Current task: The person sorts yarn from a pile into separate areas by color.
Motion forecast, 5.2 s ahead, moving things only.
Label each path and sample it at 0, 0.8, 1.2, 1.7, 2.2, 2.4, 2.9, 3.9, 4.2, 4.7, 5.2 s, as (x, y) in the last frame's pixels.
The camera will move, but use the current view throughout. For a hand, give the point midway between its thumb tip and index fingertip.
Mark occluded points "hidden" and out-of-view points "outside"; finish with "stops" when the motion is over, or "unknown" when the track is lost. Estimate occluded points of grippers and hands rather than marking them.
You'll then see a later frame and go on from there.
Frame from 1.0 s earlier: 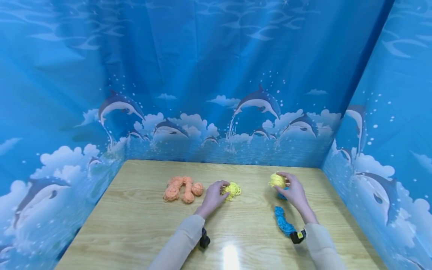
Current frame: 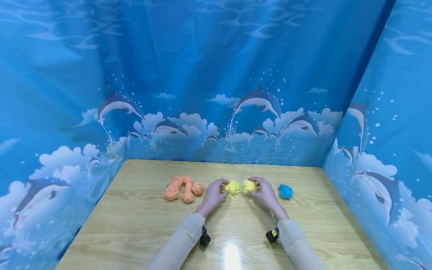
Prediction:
long blue yarn skein: (283, 221) (283, 221) (283, 221) (283, 221) (283, 221) (283, 221) (285, 223) (279, 222) (278, 221) (271, 215) (262, 208)
left hand: (229, 188) (228, 186) (227, 184) (238, 188) (262, 199) (272, 205) (285, 220) (278, 225) (276, 224) (270, 217) (262, 209)
right hand: (248, 186) (244, 188) (256, 182) (273, 182) (286, 185) (286, 188) (286, 190) stops

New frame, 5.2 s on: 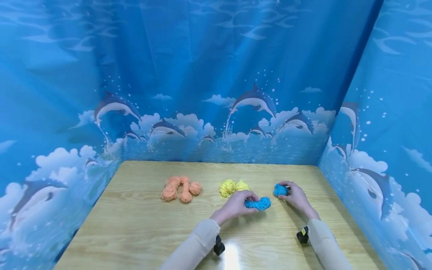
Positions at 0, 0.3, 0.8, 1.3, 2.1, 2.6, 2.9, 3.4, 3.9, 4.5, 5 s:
long blue yarn skein: (257, 204) (251, 202) (238, 200) (221, 202) (208, 207) stops
small blue yarn ball: (281, 191) (280, 190) (281, 190) (280, 191) (280, 190) (278, 187) (275, 184) (269, 179) (263, 180) (253, 182) (243, 188)
left hand: (258, 207) (252, 205) (239, 202) (222, 204) (209, 209) (208, 211) (207, 210) (205, 209) (201, 212) stops
right hand: (279, 191) (279, 190) (279, 190) (279, 190) (278, 190) (277, 186) (274, 183) (268, 179) (262, 179) (253, 182) (241, 188)

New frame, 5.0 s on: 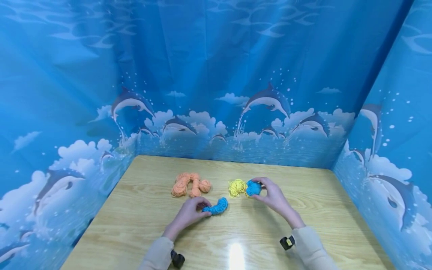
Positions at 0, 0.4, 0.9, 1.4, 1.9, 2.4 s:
small blue yarn ball: (254, 188) (244, 194) (237, 203) (235, 208) stops
right hand: (251, 189) (242, 195) (234, 204) (232, 208) stops

